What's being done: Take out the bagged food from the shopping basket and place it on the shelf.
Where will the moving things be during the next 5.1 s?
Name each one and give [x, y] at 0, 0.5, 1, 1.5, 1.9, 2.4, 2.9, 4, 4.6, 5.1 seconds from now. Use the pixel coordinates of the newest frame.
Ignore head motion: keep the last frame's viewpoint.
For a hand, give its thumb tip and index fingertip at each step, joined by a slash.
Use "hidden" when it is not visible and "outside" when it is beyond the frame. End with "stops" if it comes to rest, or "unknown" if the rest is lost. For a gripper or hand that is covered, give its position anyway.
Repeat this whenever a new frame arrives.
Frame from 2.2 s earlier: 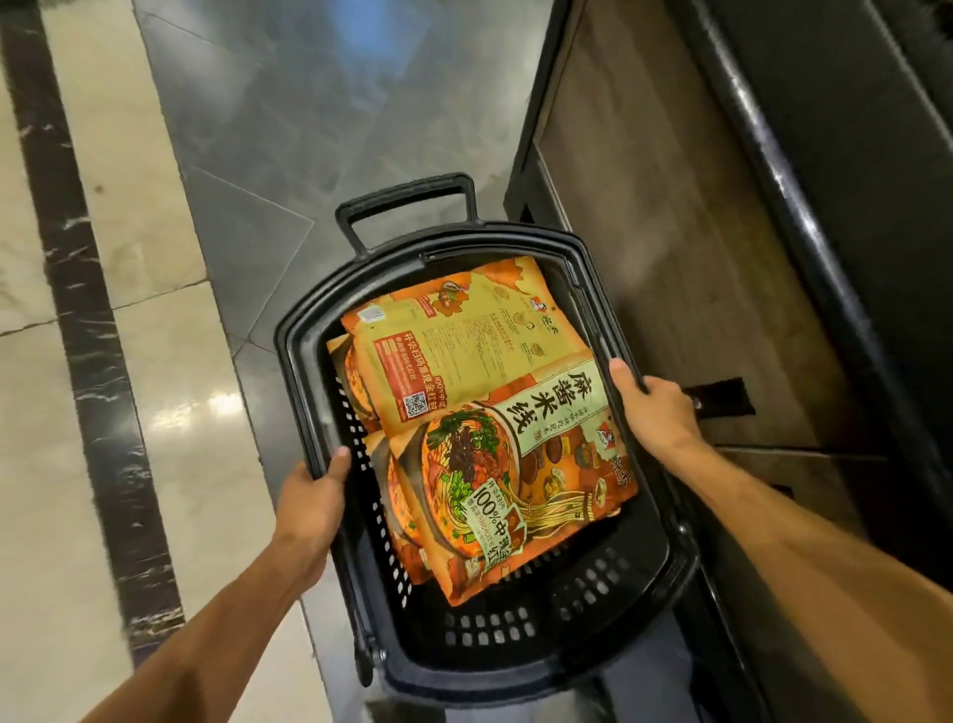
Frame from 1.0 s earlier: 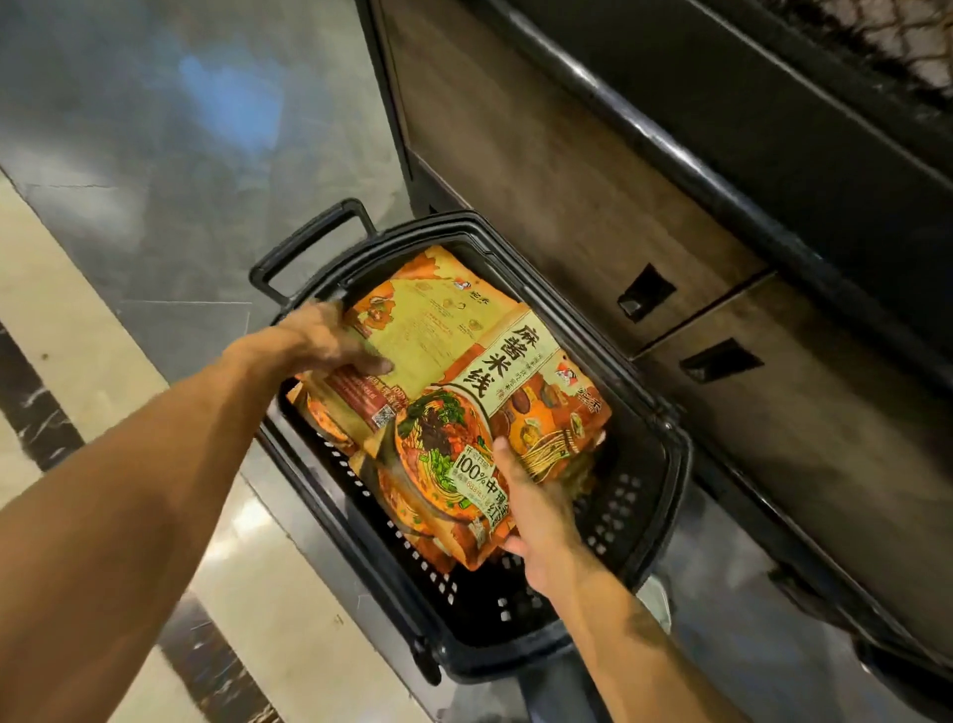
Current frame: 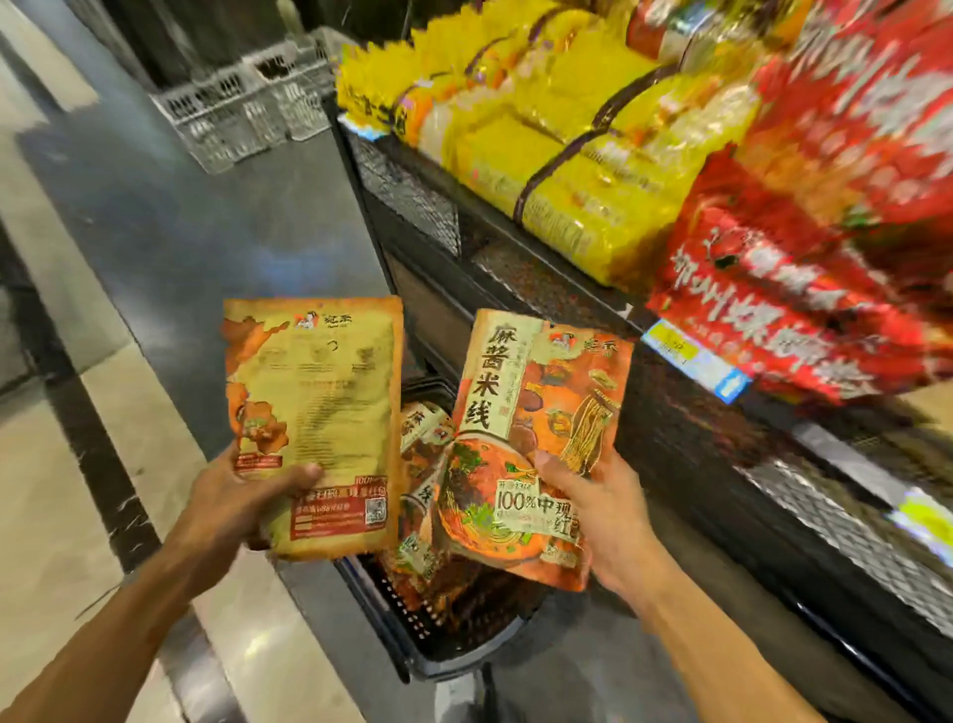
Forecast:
orange rice noodle pouch: [532, 447] outside hidden hidden hidden hidden hidden outside stops
orange rice noodle pouch with yellow back: [316, 425] hidden hidden hidden hidden hidden hidden hidden outside outside
right hand: [535, 465]/[541, 435] outside unknown

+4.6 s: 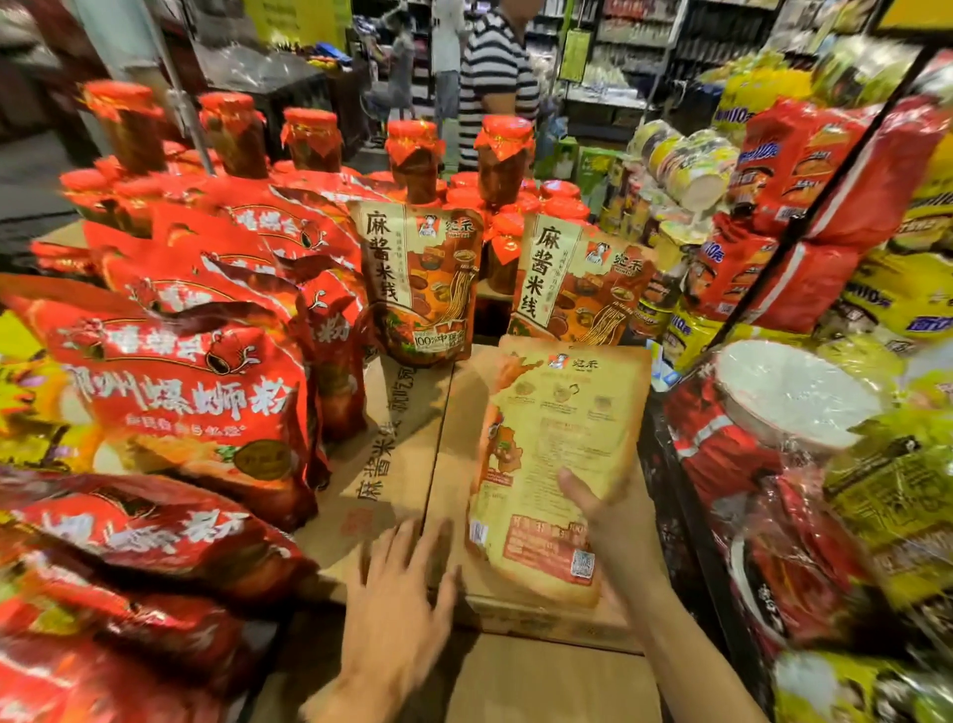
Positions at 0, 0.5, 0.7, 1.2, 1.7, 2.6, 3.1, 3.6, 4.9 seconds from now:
orange rice noodle pouch with yellow back: [554, 459] [537, 426] [548, 449] [532, 437] [537, 440] hidden hidden hidden [424, 388]
left hand: [456, 559]/[442, 509] [457, 562]/[433, 539] stops
right hand: [558, 476]/[572, 450] [519, 469]/[551, 449] [527, 509]/[562, 440] [531, 449]/[520, 384] [533, 473]/[536, 432] unknown

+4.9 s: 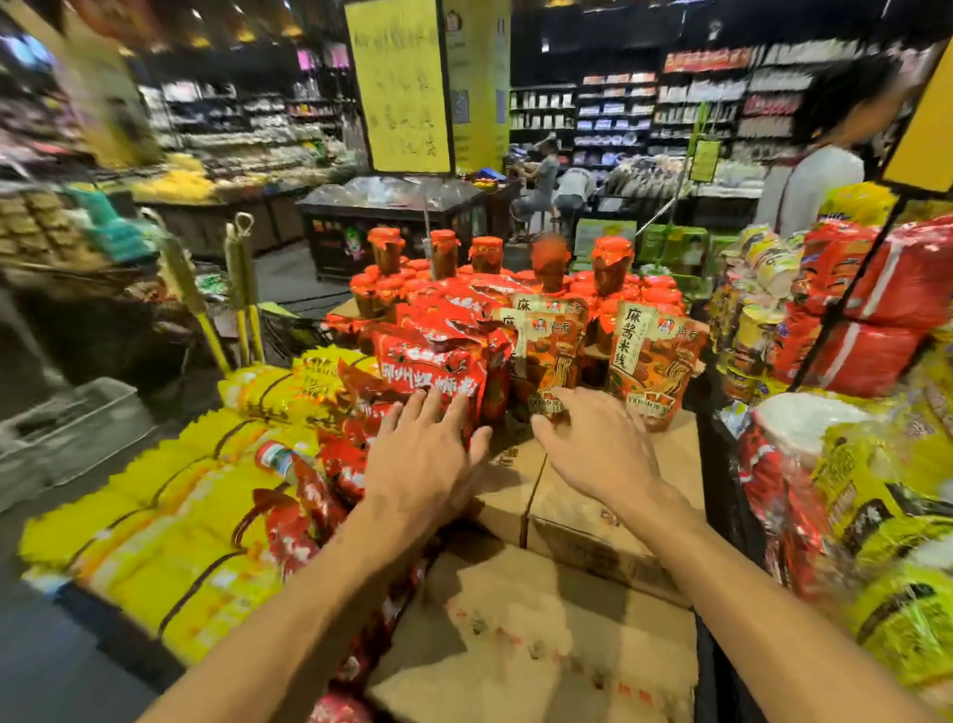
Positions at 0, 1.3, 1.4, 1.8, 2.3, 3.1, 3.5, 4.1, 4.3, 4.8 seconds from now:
orange rice noodle pouch: hidden outside outside outside outside outside outside outside outside [201, 657]
left hand: [476, 424]/[452, 386] outside outside outside outside outside outside outside outside outside
right hand: [529, 413]/[548, 389] outside outside outside outside outside outside outside outside [221, 689]/[282, 605]

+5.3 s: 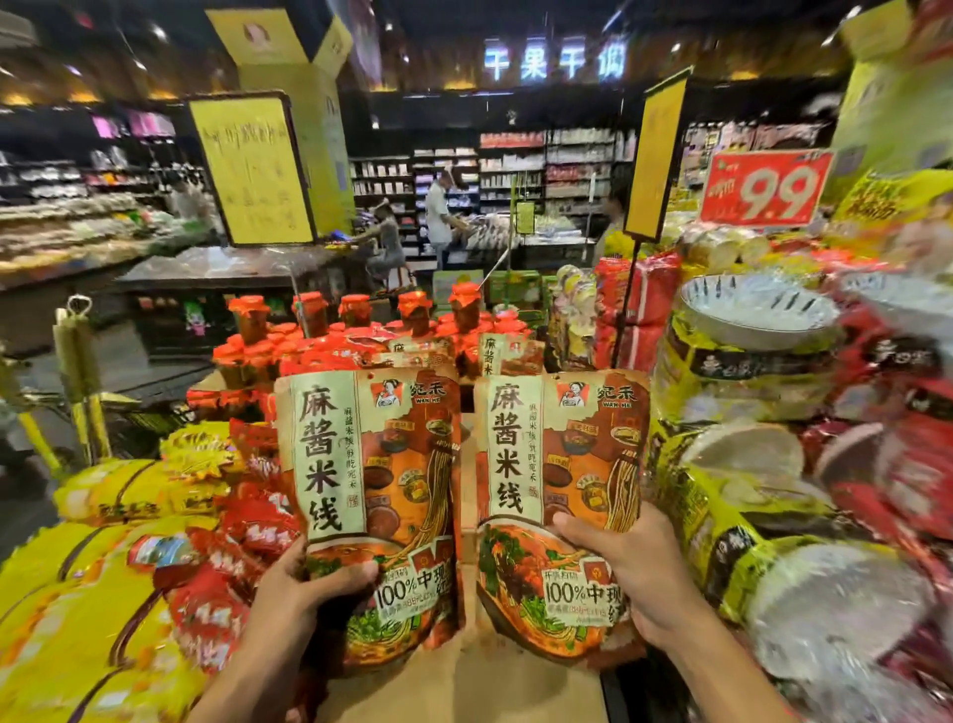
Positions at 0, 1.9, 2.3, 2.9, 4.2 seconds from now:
orange rice noodle pouch: [561, 514] [511, 394] [497, 385] [489, 381] [497, 370]
orange rice noodle pouch: [372, 514] hidden hidden [436, 423] [479, 399]
right hand: [557, 528]/[561, 492] [510, 428]/[518, 413] [494, 414]/[500, 403] [486, 414]/[493, 404] [519, 500]/[530, 482]

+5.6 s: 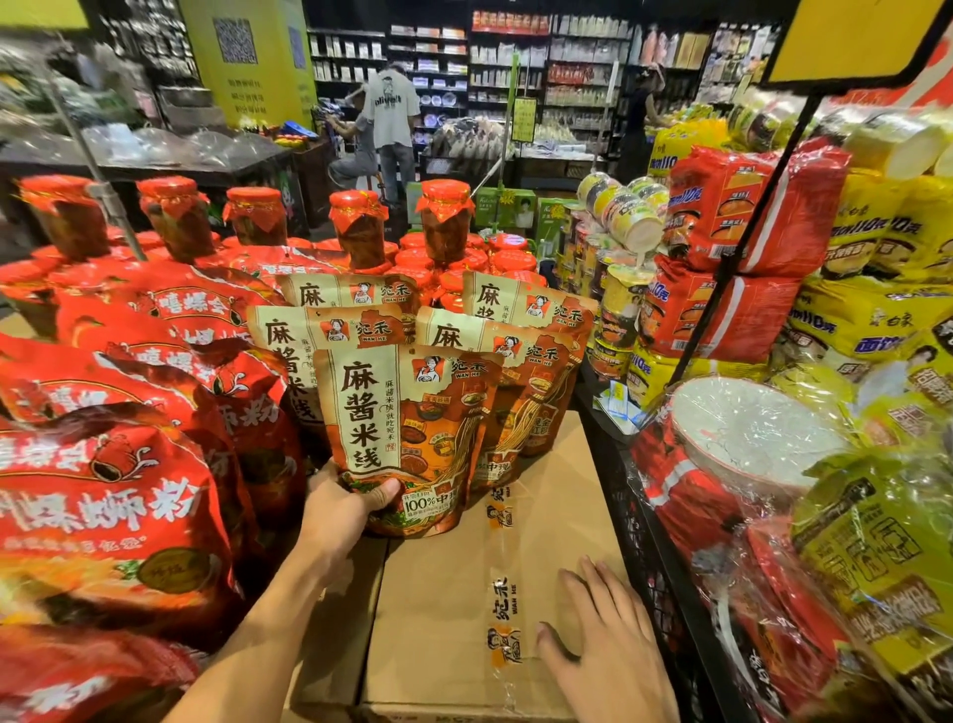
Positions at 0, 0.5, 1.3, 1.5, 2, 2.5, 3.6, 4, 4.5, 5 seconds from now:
orange rice noodle pouch: [410, 437] [396, 429] [407, 428] [406, 404] stops
left hand: [400, 485]/[378, 451] [384, 477]/[344, 447] [376, 486]/[342, 467] [383, 523]/[339, 505] outside/[337, 631] unknown
right hand: [541, 640]/[557, 599] [540, 624]/[556, 561] [544, 622]/[559, 559] [540, 619]/[564, 560] [570, 700]/[592, 618] unknown

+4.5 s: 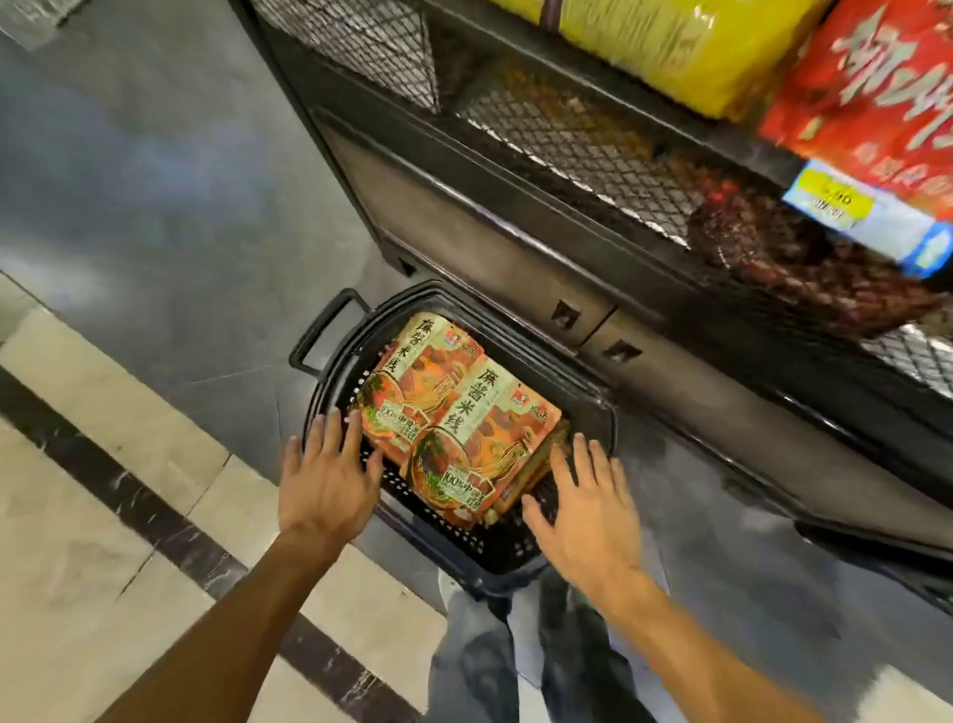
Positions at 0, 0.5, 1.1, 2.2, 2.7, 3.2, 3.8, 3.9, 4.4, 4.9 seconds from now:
orange rice noodle pouch: [484, 440] [484, 440] [479, 445] [567, 441] hidden hidden hidden hidden hidden hidden
orange rice noodle pouch: [417, 380] [417, 380] [418, 404] [364, 396] hidden hidden hidden hidden hidden hidden
left hand: [381, 442]/[355, 403] [410, 402]/[390, 381] [409, 428]/[405, 416] [366, 432]/[354, 409] unknown
right hand: [523, 493]/[556, 453] [488, 459]/[543, 447] [475, 457]/[499, 446] [551, 445]/[566, 431] unknown

